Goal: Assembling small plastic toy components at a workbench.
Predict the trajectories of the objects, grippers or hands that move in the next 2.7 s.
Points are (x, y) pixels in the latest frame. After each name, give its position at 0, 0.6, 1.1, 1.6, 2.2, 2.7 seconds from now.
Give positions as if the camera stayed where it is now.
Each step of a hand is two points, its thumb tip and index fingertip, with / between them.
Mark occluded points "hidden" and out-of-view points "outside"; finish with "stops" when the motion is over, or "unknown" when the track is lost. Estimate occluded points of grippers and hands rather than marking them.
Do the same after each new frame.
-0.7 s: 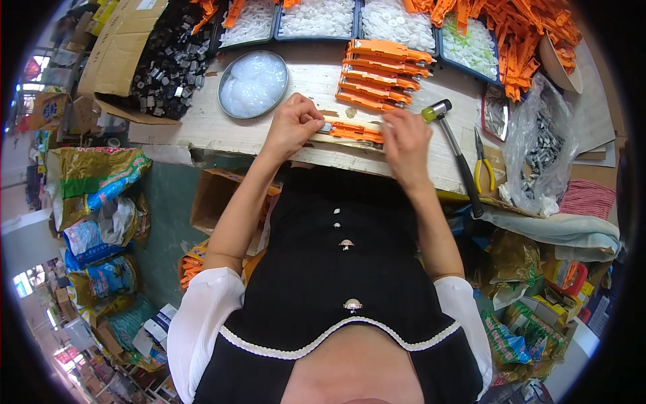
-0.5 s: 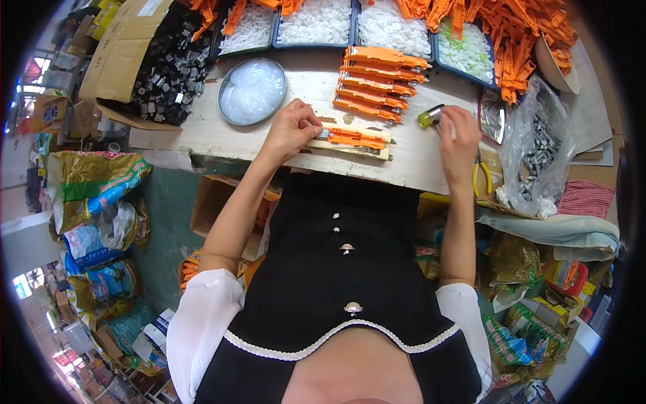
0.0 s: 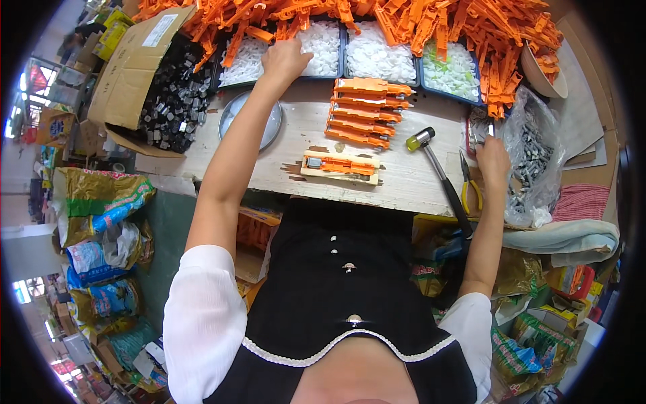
small white plastic piece: hidden (308, 44) (350, 168) (345, 173) (333, 180) hidden
small metal spring: (491, 129) (491, 127) (358, 162) hidden hidden hidden
left hand: (310, 57)/(300, 51) (306, 46)/(309, 47) (350, 170)/(354, 164) (346, 177)/(346, 158) (332, 183)/(336, 172) (316, 157)/(317, 147)
right hand: (484, 147)/(487, 145) (490, 138)/(488, 133) (366, 158)/(366, 156) (353, 165)/(353, 163) (343, 181)/(343, 177) (336, 163)/(337, 159)

